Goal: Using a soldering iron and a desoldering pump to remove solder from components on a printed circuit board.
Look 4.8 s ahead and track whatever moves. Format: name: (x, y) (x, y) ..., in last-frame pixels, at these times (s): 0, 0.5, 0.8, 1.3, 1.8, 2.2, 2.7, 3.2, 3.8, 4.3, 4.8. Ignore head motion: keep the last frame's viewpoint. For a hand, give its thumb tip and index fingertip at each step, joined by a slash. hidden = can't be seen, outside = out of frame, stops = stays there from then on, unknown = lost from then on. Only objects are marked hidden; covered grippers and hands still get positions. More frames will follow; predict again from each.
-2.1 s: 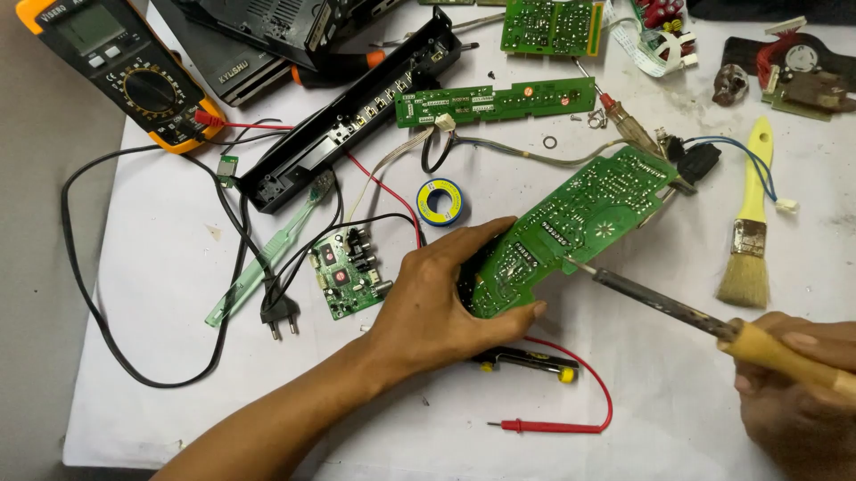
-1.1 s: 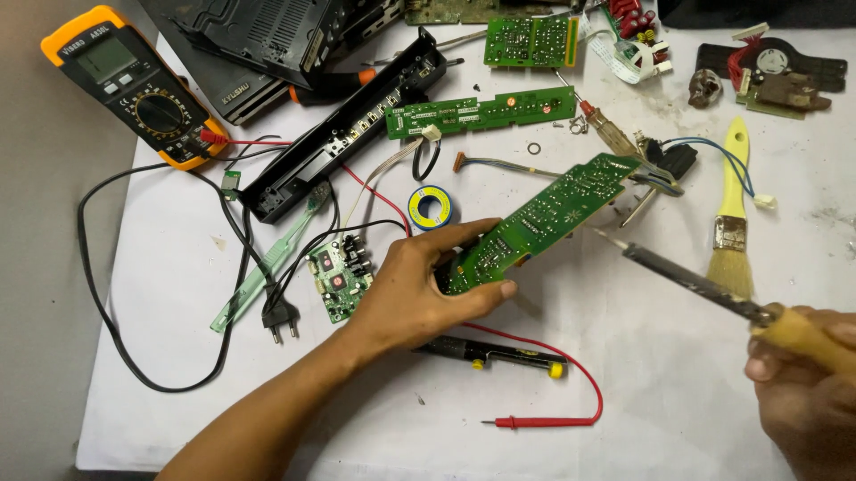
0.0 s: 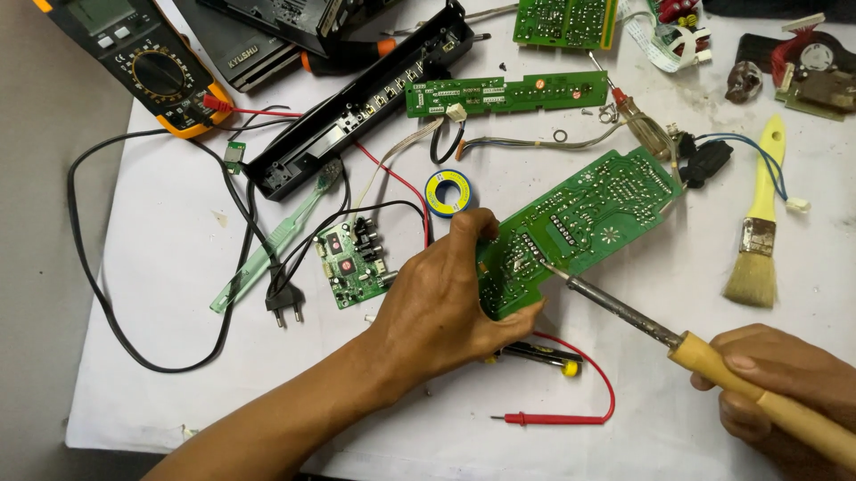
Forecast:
large green circuit board with grey cable: (575, 227) (577, 228) (577, 228) (576, 227) (572, 230) (570, 232) (570, 234) (569, 234) (579, 238) (589, 243) (589, 244)
left hand: (534, 307)/(491, 233) (533, 307)/(497, 233) (532, 304)/(499, 236) (532, 303)/(498, 235) (527, 304)/(496, 231) (526, 305)/(495, 227) (524, 304)/(493, 222) (525, 303)/(495, 224) (529, 307)/(498, 233) (530, 301)/(507, 245) (535, 309)/(505, 247)
right hand: (755, 392)/(735, 346) (739, 378)/(751, 353) (755, 391)/(739, 344) (748, 392)/(736, 337) (729, 396)/(725, 353) (724, 404)/(717, 352) (721, 401)/(715, 355) (720, 409)/(708, 354) (734, 359)/(717, 377) (758, 390)/(757, 355) (734, 405)/(740, 344)

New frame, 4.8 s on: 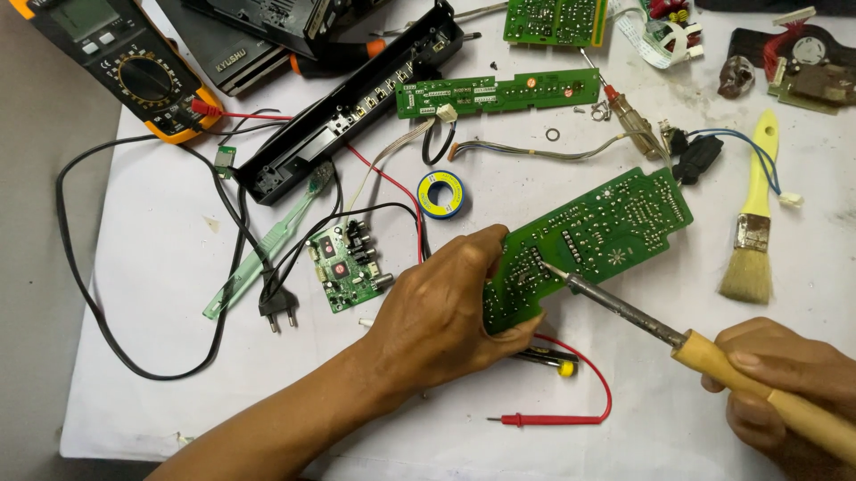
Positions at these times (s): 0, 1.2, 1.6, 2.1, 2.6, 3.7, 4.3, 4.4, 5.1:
large green circuit board with grey cable: (582, 243) (582, 245) (582, 242) (584, 242) (584, 245) (583, 247) (585, 247) (585, 246) (614, 255)
wooden-handled soldering iron: (691, 347) (693, 346) (697, 343) (698, 342) (698, 343) (701, 343) (704, 342) (708, 340) (818, 302)
left hand: (530, 309)/(498, 248) (528, 309)/(501, 252) (528, 309)/(501, 245) (531, 308)/(504, 245) (528, 305)/(498, 259) (534, 306)/(504, 258) (533, 304)/(502, 261) (532, 302)/(501, 261) (561, 312)/(550, 241)
right hand: (731, 401)/(736, 340) (752, 398)/(739, 338) (754, 372)/(743, 344) (740, 387)/(739, 327) (754, 368)/(752, 342) (756, 359)/(736, 375) (763, 360)/(762, 340) (768, 372)/(756, 331) (852, 336)/(823, 302)

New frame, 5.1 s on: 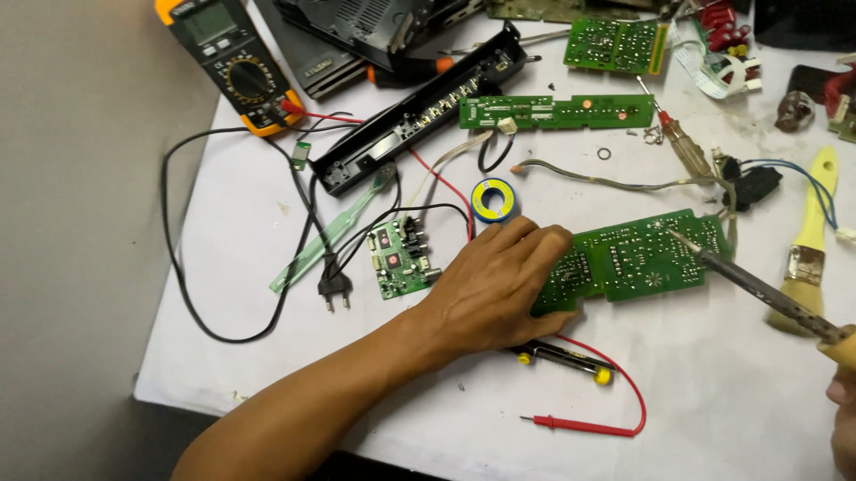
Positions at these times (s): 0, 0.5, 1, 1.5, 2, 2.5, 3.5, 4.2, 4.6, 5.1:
large green circuit board with grey cable: (618, 262) (670, 271) (664, 290) (616, 274) (593, 262) (585, 244) (593, 240) (611, 250) (618, 298) (608, 322)
wooden-handled soldering iron: (823, 331) outside outside outside outside stops
clear-handled screwdriver with red collar: (677, 136) (677, 136) (677, 136) (677, 136) (677, 136) (677, 136) (774, 325) (756, 342) (769, 319) (699, 359)
left hand: (571, 316)/(562, 251) (616, 320)/(617, 244) outside (552, 313)/(542, 295) (526, 305)/(516, 253) (543, 241)/(498, 193) (547, 231)/(511, 201) (550, 282)/(533, 203) (513, 278)/(545, 264) (525, 319)/(552, 308)
right hand: outside/(832, 335) outside outside outside outside/(822, 217) (695, 191)/(693, 178) (757, 332)/(791, 306) (739, 350)/(775, 325) (770, 330)/(789, 303) (686, 368)/(684, 342)

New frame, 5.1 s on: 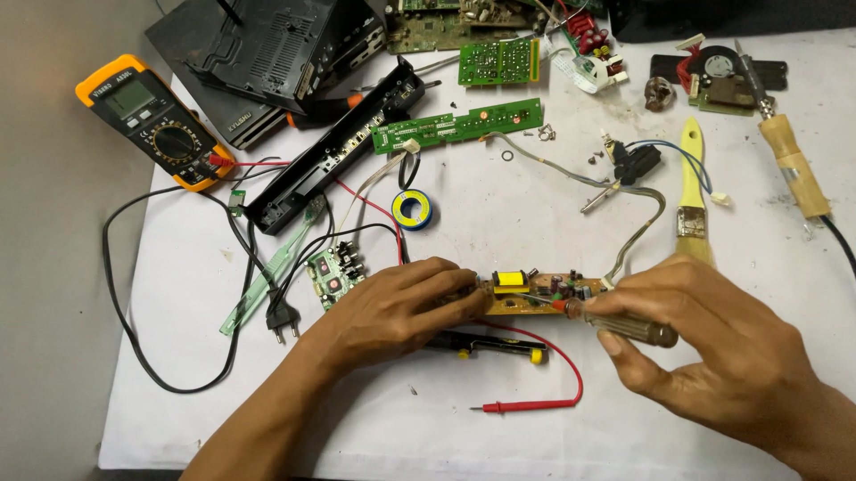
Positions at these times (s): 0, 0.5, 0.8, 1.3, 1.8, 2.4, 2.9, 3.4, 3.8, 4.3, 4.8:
large green circuit board with grey cable: (522, 295) (520, 294) (518, 293) (503, 292) (499, 291) (511, 290) (512, 287) (501, 271) (523, 293) stops
clear-handled screwdriver with red collar: (595, 317) (563, 335) (537, 331) (503, 300) (499, 283) (498, 334) (501, 327) (505, 276) (532, 321) (565, 328) (542, 325)
left hand: (464, 306)/(486, 292) (464, 303)/(483, 290) (463, 306)/(484, 290) (461, 307)/(482, 291) (467, 306)/(478, 298) (464, 311)/(481, 293) (461, 306)/(488, 288) (475, 296)/(503, 234) (475, 316)/(498, 289) (468, 301)/(480, 295) (470, 302)/(483, 293)
right hand: (603, 330)/(598, 305) (570, 358)/(565, 320) (545, 354)/(537, 312) (507, 322)/(516, 287) (483, 299)/(533, 278) (467, 326)/(554, 348) (459, 335)/(561, 340) (485, 286)/(525, 249) (521, 329)/(545, 313) (585, 357)/(578, 311) (550, 333)/(546, 306)

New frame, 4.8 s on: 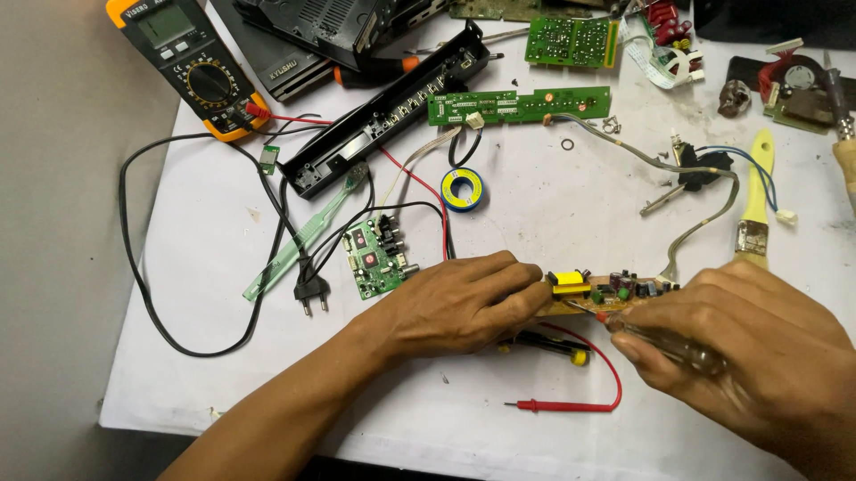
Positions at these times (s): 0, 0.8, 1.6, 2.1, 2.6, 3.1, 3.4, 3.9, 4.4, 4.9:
large green circuit board with grey cable: (588, 294) (561, 273) (569, 252) (557, 245) stops
wooden-handled soldering iron: (845, 140) (845, 140) (845, 140) (846, 150) (811, 220) (670, 266) (665, 266) stops
clear-handled screwdriver with red collar: (639, 334) (577, 232) (542, 166) (537, 158) stops
left hand: (526, 297)/(546, 289) (544, 274)/(568, 190) (531, 233)/(534, 124) (526, 224)/(525, 115) stops
right hand: (620, 340)/(622, 311) (548, 264)/(591, 224) outside (836, 183)/outside (847, 252)/(846, 228) (705, 296)/(726, 271) (699, 293)/(722, 270) stops

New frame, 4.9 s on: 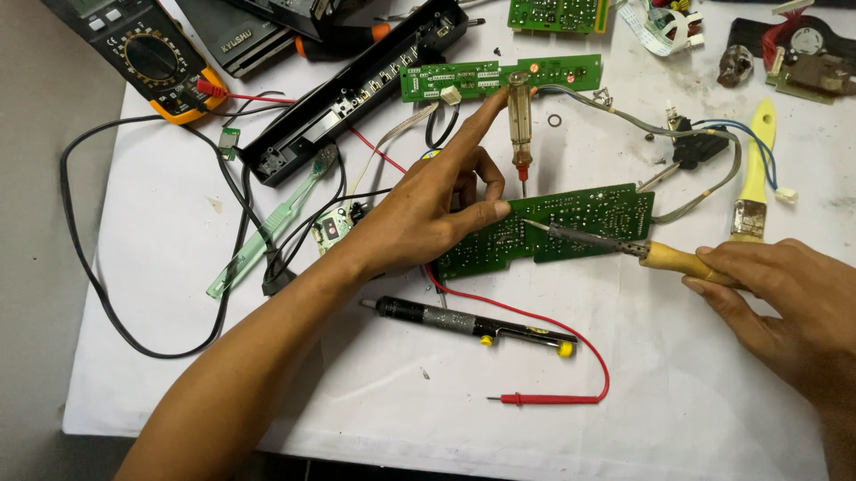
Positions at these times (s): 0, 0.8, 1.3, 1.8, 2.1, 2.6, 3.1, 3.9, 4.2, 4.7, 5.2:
wooden-handled soldering iron: (654, 254) (653, 257) (651, 265) (652, 270) (658, 261) (647, 277) (635, 274) (630, 285) (633, 287) (636, 286) (640, 282)
clear-handled screwdriver with red collar: (522, 136) (520, 136) (518, 136) (520, 137) (514, 134) (469, 159) stops
left hand: (505, 211)/(506, 93) (505, 210)/(508, 92) (506, 209)/(504, 92) (504, 209)/(506, 93) (506, 208)/(498, 91) (496, 226)/(432, 131) stops
right hand: (690, 280)/(711, 254) (690, 284)/(711, 259) (688, 297)/(710, 272) (689, 302)/(711, 275) (695, 296)/(725, 270) (681, 308)/(685, 270) (669, 305)/(677, 271) (657, 319)/(662, 293) (662, 317)/(665, 295) (665, 316)/(669, 292) (678, 319)/(673, 287)

